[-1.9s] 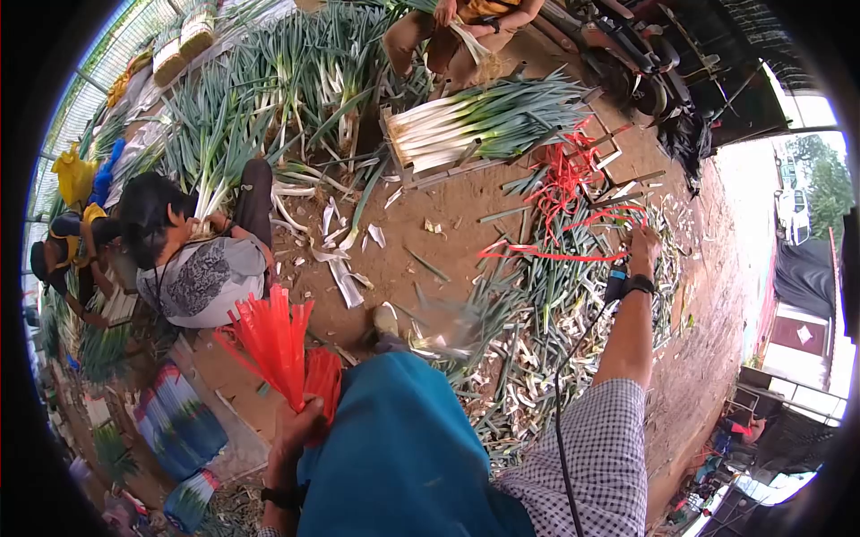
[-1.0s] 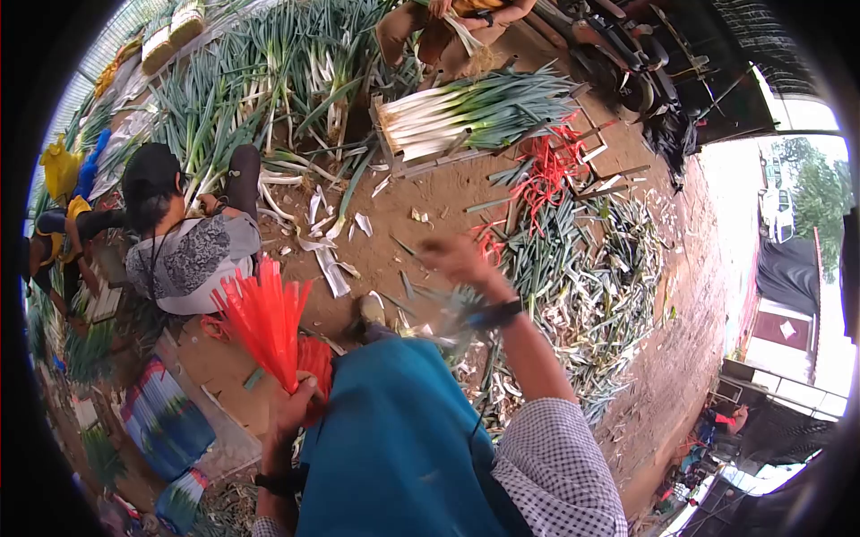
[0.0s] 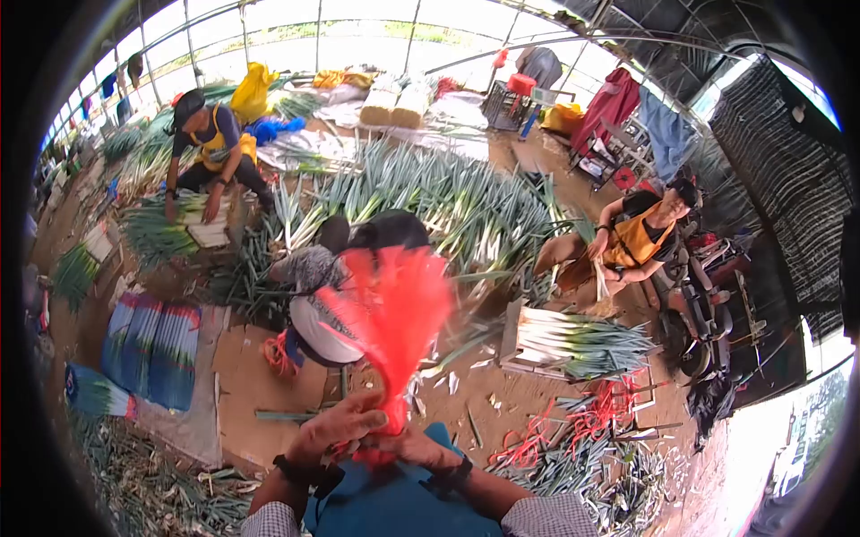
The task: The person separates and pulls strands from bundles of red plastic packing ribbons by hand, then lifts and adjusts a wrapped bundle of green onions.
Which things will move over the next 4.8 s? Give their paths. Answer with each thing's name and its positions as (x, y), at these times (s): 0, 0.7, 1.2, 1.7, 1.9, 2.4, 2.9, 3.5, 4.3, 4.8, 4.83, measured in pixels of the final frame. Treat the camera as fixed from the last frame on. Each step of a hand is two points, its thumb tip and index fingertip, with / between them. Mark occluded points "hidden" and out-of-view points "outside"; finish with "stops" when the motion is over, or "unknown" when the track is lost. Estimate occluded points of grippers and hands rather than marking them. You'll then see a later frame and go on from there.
bundle of red plastic ribbons: (392, 403) (402, 413) (429, 432) (500, 433) (491, 436) (473, 449) (406, 468) (359, 474) (292, 464) (284, 481) (282, 482)
left hand: (383, 427)/(391, 408) (370, 446)/(374, 433) (358, 451)/(358, 443) (374, 453)/(372, 437) (342, 454)/(345, 446) (303, 474)/(307, 467) (286, 527)/(284, 524) outside/(284, 536) (228, 487)/(227, 486) (234, 510)/(231, 507) (231, 506)/(228, 503)
right hand: (369, 437)/(360, 430) (391, 400)/(384, 411) (489, 391)/(471, 401) (599, 405)/(585, 407) (590, 410)/(576, 411) (575, 423)/(564, 422) (594, 374)/(584, 368) (536, 322)/(523, 316) (460, 329)/(449, 327) (439, 328)/(430, 331) (438, 330)/(430, 332)

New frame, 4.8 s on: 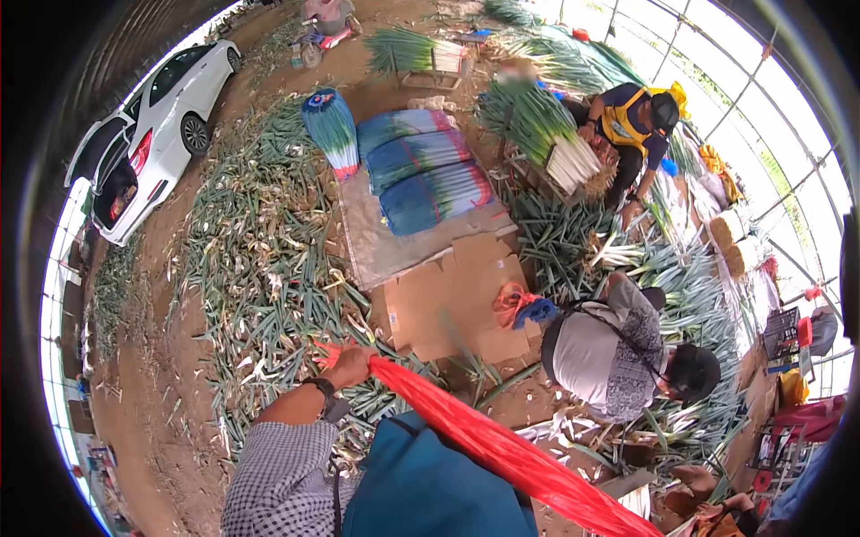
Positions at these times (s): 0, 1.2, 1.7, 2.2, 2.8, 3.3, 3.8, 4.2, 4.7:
bundle of red plastic ribbons: (490, 444) outside (626, 515) (592, 511) (594, 528) (581, 522) (492, 483) (422, 446) (418, 403)
left hand: (378, 369)/(377, 362) (468, 419)/(477, 405) (569, 534)/(599, 511) (518, 507)/(527, 502) (529, 516)/(531, 512) (498, 466)/(508, 463) (355, 481)/(357, 476) (361, 491)/(360, 491) (412, 493)/(410, 496)
right hand: (698, 495)/(689, 488) outside (629, 506)/(616, 503) (635, 522)/(627, 511) outside/(630, 529) outside (650, 452)/(638, 458) (575, 373)/(553, 391) (435, 264)/(431, 294)

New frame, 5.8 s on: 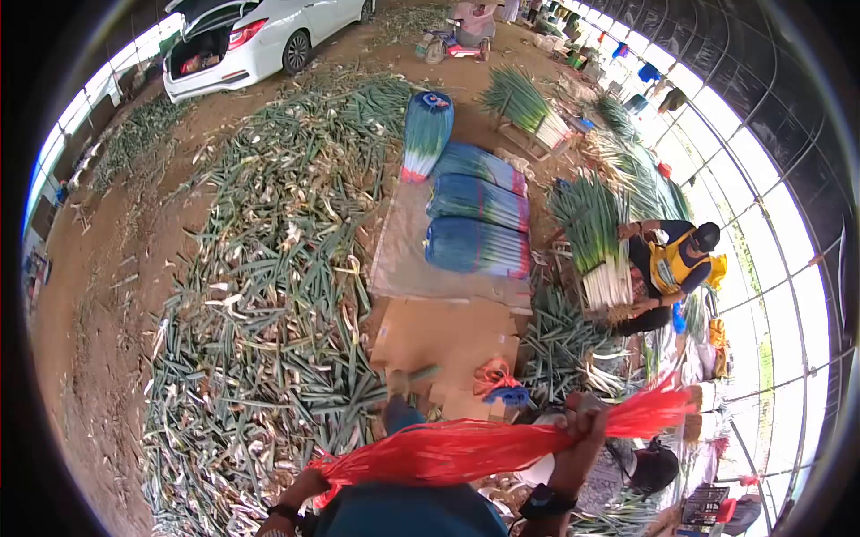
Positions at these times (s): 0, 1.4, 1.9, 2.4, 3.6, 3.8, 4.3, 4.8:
bundle of red plastic ribbons: (464, 450) (457, 212) (400, 141) (392, 74) (379, 42) (387, 49) (430, 55) (436, 48)
left hand: (333, 486)/(330, 477) (340, 251)/(335, 254) (294, 173)/(291, 167) (393, 85)/(394, 87) (381, 44)/(380, 46) (388, 54)/(385, 53) (423, 54)/(427, 56) (431, 49)/(430, 47)
right hand: (613, 410)/(595, 415) (560, 182)/(552, 180) (449, 112)/(449, 116) (389, 64)/(386, 69) (425, 89)/(430, 90) (423, 92)/(428, 93) (431, 90)/(432, 91) (430, 91)/(431, 92)

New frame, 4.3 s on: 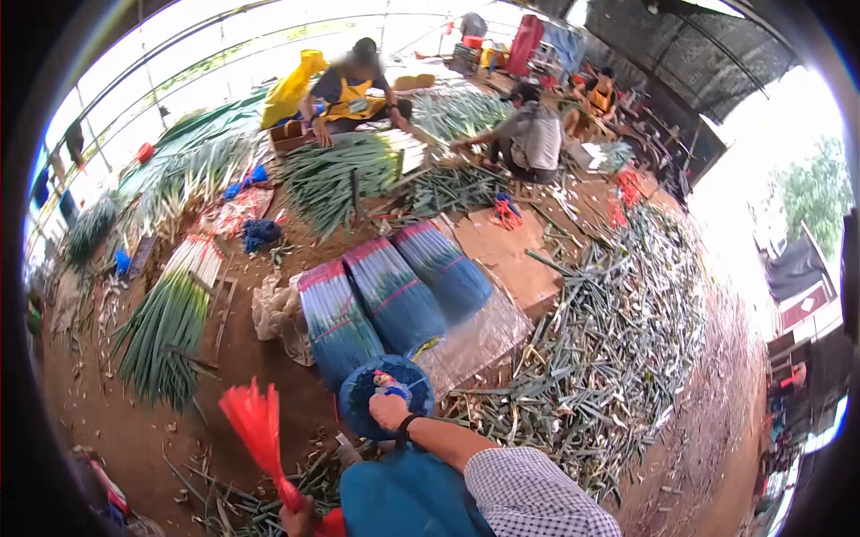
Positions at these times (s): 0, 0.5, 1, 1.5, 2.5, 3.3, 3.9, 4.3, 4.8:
bundle of red plastic ribbons: (288, 491) (263, 491) (247, 451) (226, 406) (229, 395) (235, 402) (245, 405) (251, 405) (221, 437)
left hand: (307, 501)/(291, 497) (278, 500)/(275, 506) (268, 473)/(264, 473) (238, 436)/(233, 440) (269, 388)/(264, 389) (244, 411)/(242, 408) (245, 416)/(242, 410) (246, 429)/(243, 418) (223, 464)/(221, 463)

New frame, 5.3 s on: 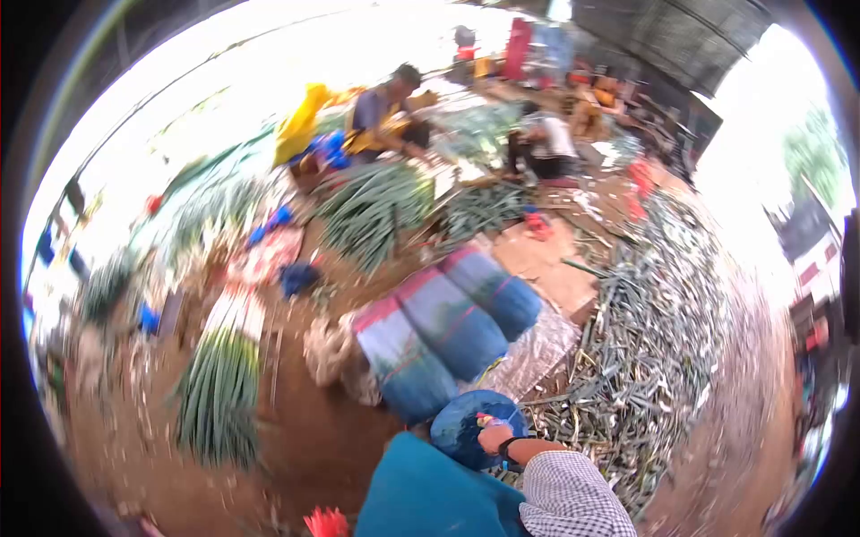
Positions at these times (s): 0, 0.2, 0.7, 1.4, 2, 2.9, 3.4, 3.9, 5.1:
bundle of red plastic ribbons: (327, 524) (344, 490) (353, 500) outside outside outside outside (205, 489) (208, 391)
green onion bundle wrapped in blue mesh: (477, 427) (479, 423) (477, 425) (436, 444) (350, 504) (309, 498) (277, 459) (241, 380) (249, 276)
left hand: (344, 513)/(339, 504) (361, 474)/(356, 464) (369, 507)/(363, 502) outside outside outside outside (208, 508)/(207, 510) (192, 430)/(193, 437)
right hand: (488, 445)/(488, 445) (484, 442)/(484, 442) (489, 447)/(492, 447) (485, 444)/(479, 440) (400, 514)/(397, 509) (337, 523)/(339, 517) (304, 484)/(309, 479) (255, 422)/(261, 417) (258, 289)/(263, 285)

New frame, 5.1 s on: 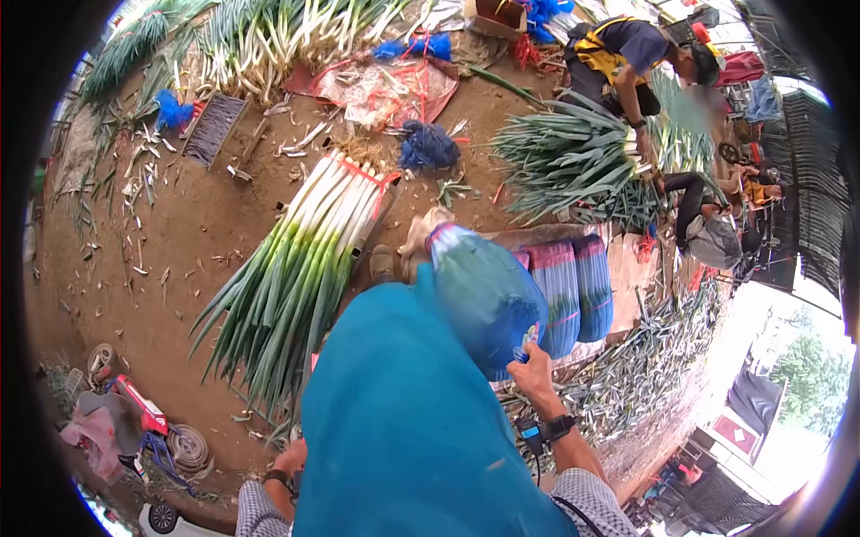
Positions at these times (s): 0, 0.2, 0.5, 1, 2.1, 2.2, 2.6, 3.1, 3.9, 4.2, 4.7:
bundle of red plastic ribbons: (313, 365) (314, 354) (314, 335) hidden (340, 266) (347, 264) (354, 254) (338, 258) (328, 318) (418, 279) (485, 298)
green onion bundle wrapped in blue mesh: (486, 298) (492, 282) (510, 254) (525, 227) (519, 223) (520, 223) (517, 228) (515, 230) (503, 231) (505, 242) (505, 242)
left hand: (312, 444)/(309, 447) (306, 437)/(304, 441) (316, 436)/(314, 440) (324, 414)/(320, 421) (378, 259)/(365, 263) (380, 256)/(367, 260) (384, 244)/(370, 248) (369, 246)/(355, 252) (335, 352)/(330, 357) (418, 313)/(415, 309) (489, 329)/(487, 326)
right hand: (516, 361)/(525, 359) (517, 338)/(525, 337) (541, 292)/(547, 288) (575, 255)/(583, 258) (537, 246)/(540, 242) (551, 234)/(551, 235) (542, 240)/(543, 239) (544, 234)/(545, 235) (511, 272)/(506, 274) (439, 314)/(433, 292) (489, 291)/(474, 269)

